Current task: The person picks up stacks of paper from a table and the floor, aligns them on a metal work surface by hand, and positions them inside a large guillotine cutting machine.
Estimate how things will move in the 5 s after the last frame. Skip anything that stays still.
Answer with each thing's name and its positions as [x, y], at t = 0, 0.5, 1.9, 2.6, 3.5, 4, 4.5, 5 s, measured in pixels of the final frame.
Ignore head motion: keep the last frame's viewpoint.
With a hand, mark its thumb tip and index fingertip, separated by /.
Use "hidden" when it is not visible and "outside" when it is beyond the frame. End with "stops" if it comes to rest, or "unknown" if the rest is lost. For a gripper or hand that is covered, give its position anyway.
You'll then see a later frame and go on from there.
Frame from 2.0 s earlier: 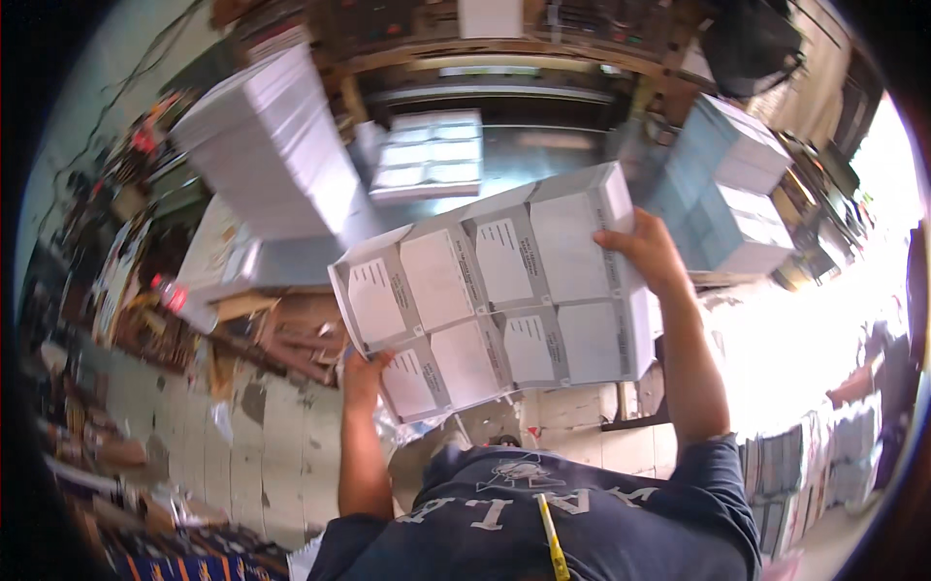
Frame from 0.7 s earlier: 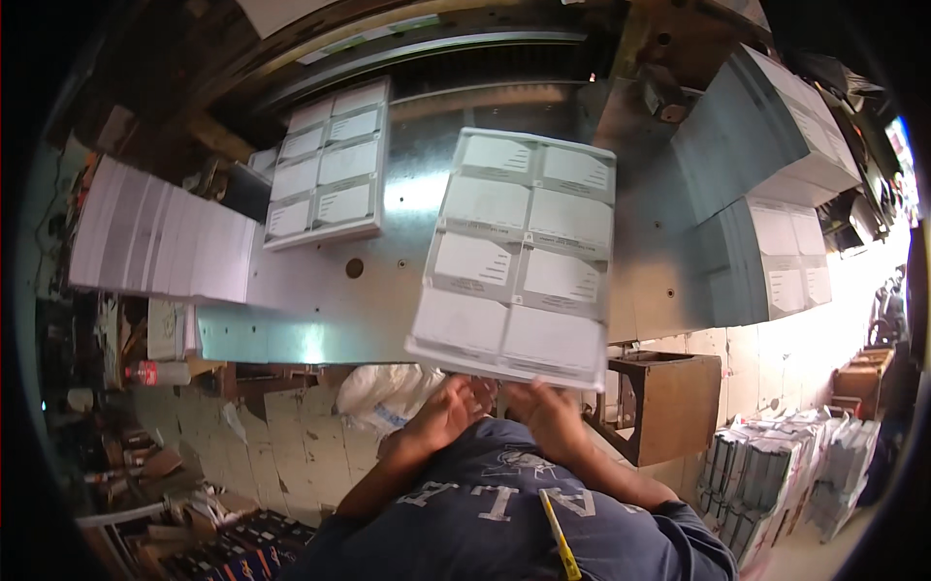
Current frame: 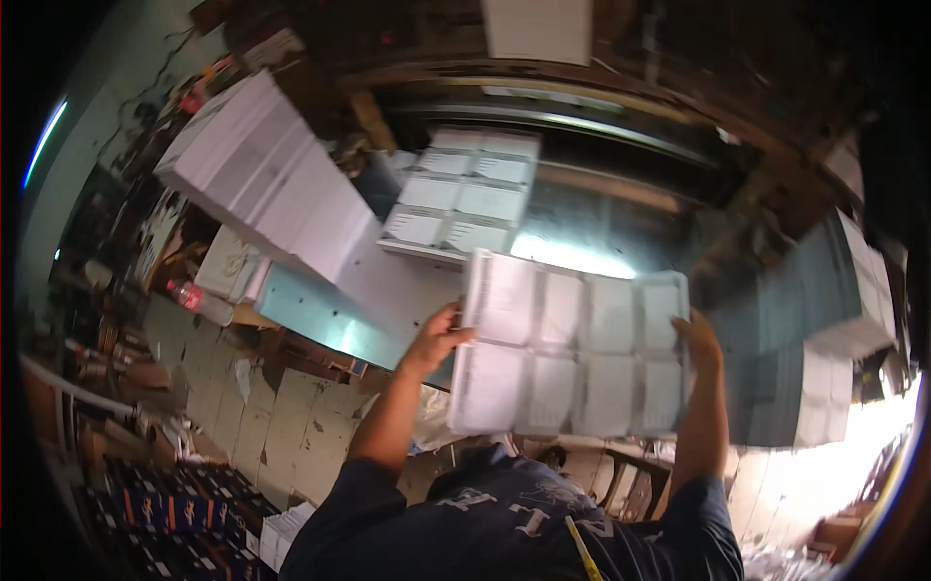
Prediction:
stack of printed sheets: [575, 349] [605, 353] [626, 314] [631, 337] [631, 315] [633, 332] [623, 323] [614, 302]
left hand: [473, 331]/[474, 307] [546, 315]/[535, 300] [542, 274]/[540, 265] [519, 325]/[512, 283] [537, 308]/[530, 280] [514, 312]/[509, 290] [504, 328]/[495, 290] [500, 330]/[499, 324]
right hand: [671, 318]/[672, 310] [678, 344]/[690, 337] [713, 326]/[712, 324] [730, 387]/[742, 362] [733, 367]/[748, 341] [722, 363]/[724, 355] [708, 365]/[716, 343] [687, 270]/[704, 256]

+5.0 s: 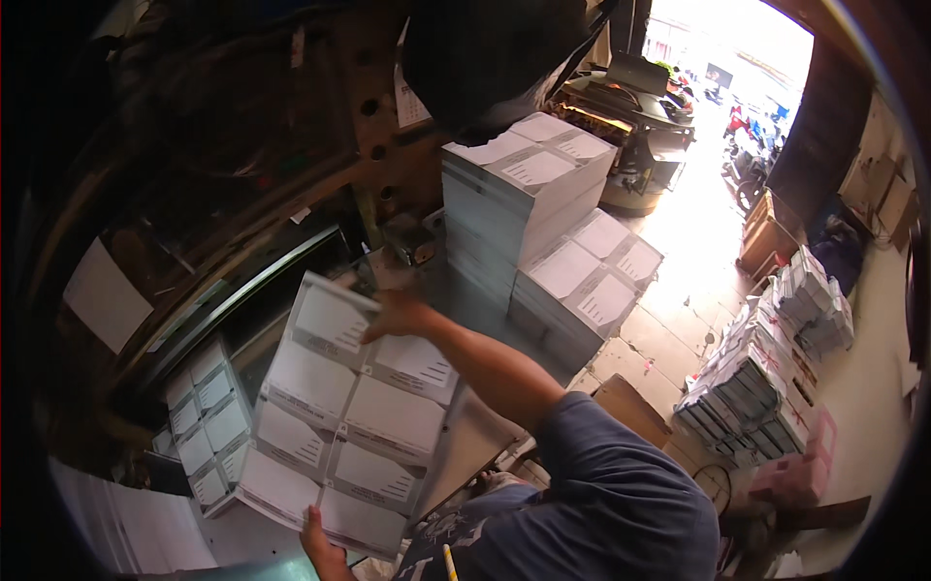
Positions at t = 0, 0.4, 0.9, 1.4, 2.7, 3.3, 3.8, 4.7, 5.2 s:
stack of printed sheets: [349, 418] [365, 445] [357, 442] [362, 434] [376, 444] [380, 443] [339, 399] [321, 396] [318, 400]
left hand: [312, 510]/[314, 502] [359, 529]/[357, 520] [355, 532]/[349, 519] [353, 503]/[373, 493] [311, 456]/[329, 458] [340, 449]/[328, 462] [317, 501]/[308, 483] [298, 477]/[277, 454] [307, 486]/[272, 463]
right hand: [365, 346]/[377, 312] [343, 454]/[324, 431] [380, 351]/[389, 313] [414, 433]/[413, 437] [410, 398]/[411, 381] [387, 405]/[396, 391] [434, 392]/[415, 369] [405, 379]/[401, 348] [405, 399]/[398, 352]

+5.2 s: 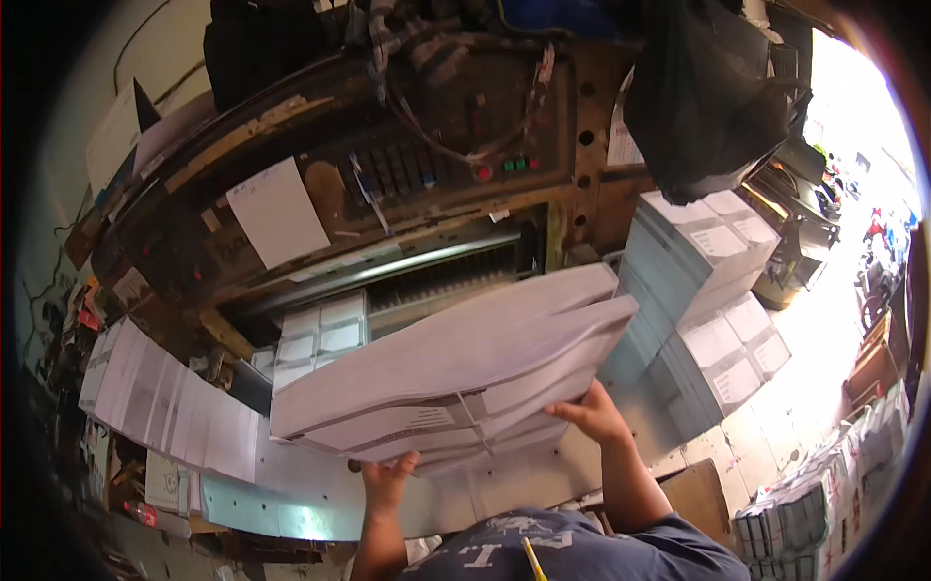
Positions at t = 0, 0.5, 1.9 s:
stack of printed sheets: [465, 385] [462, 367] [442, 337]
left hand: [413, 456]/[387, 423] [409, 438]/[389, 415] [402, 412]/[389, 385]
right hand: [548, 412]/[556, 368] [543, 399]/[553, 371] [527, 388]/[535, 350]

